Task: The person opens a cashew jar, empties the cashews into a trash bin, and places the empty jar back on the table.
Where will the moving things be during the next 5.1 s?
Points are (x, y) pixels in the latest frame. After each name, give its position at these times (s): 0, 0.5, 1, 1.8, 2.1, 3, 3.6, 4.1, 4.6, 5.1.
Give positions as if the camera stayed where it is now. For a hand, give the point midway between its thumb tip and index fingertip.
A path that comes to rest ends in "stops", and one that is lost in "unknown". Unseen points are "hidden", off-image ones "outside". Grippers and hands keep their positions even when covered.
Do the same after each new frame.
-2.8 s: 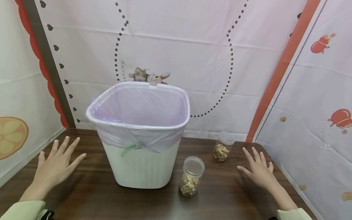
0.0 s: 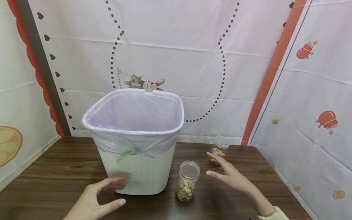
clear plastic cashew jar: (187, 185) (187, 185) (187, 185) (187, 185) (187, 183) (187, 183) (187, 183) (188, 182) (189, 180) (193, 178)
clear plastic jar lid: (190, 170) (190, 170) (190, 170) (190, 170) (190, 170) (190, 170) (191, 169) (192, 168) (195, 166) (201, 166)
left hand: (122, 191) (146, 193) (164, 194) (179, 187) (181, 184) (183, 183) (184, 184) (185, 182) (186, 180) (189, 181)
right hand: (205, 162) (202, 163) (199, 165) (193, 167) (190, 168) (185, 170) (185, 170) (187, 169) (190, 166) (197, 166)

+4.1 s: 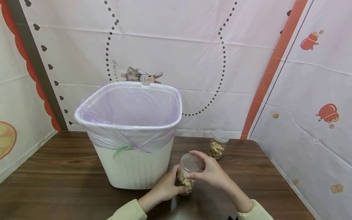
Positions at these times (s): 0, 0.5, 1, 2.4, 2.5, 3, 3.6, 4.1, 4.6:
clear plastic cashew jar: (187, 177) (188, 175) (192, 173) (195, 170) (195, 169) (195, 169) (197, 170) stops
clear plastic jar lid: (191, 163) (194, 161) (200, 161) (207, 159) (207, 158) (209, 160) (211, 161) stops
left hand: (184, 178) (185, 176) (188, 176) (191, 176) (191, 175) (191, 175) (192, 176) stops
right hand: (186, 164) (188, 162) (195, 161) (204, 157) (205, 157) (206, 158) (209, 159) stops

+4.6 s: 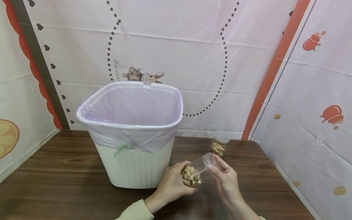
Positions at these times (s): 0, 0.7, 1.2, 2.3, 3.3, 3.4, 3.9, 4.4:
left hand: (192, 178) (193, 180) (193, 180) (195, 181) (194, 178) (194, 179) (197, 183) (197, 184)

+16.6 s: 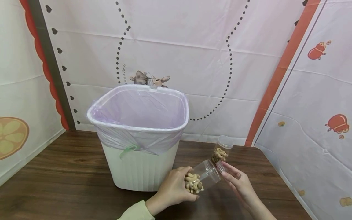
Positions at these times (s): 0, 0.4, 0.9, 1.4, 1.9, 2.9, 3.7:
clear plastic jar lid: (221, 170) (221, 173) (220, 180) (217, 185) (215, 188) (212, 191) (212, 194)
right hand: (221, 168) (219, 171) (214, 179) (211, 185) (208, 190) (205, 191) (207, 195)

